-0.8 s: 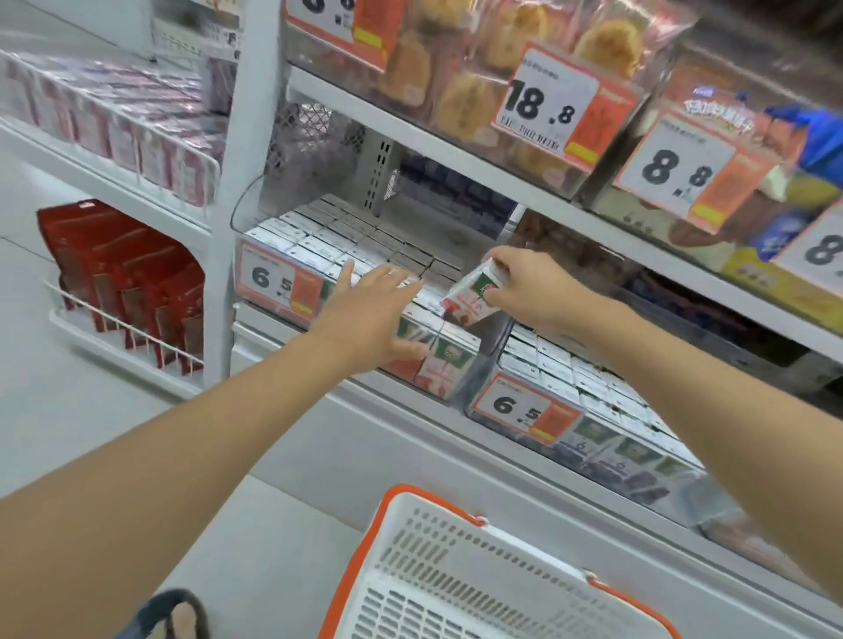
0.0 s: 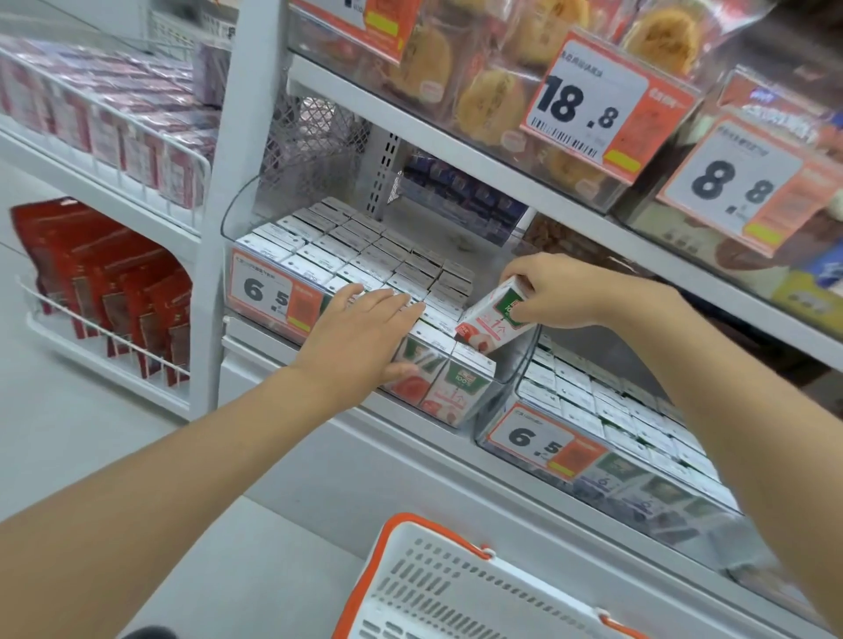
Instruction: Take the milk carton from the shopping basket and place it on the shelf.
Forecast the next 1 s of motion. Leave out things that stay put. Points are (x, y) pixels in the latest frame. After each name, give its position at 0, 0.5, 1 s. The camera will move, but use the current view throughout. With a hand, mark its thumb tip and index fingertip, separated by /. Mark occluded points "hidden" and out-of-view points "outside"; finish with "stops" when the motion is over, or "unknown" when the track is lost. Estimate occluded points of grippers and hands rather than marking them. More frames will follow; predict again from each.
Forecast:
small white, red and green milk carton: (494, 318) (497, 318) (477, 355)
left hand: (427, 364)/(426, 292) (425, 362)/(429, 314) (421, 369)/(418, 320)
right hand: (515, 308)/(502, 300) (526, 314)/(505, 290) (443, 367)/(455, 352)

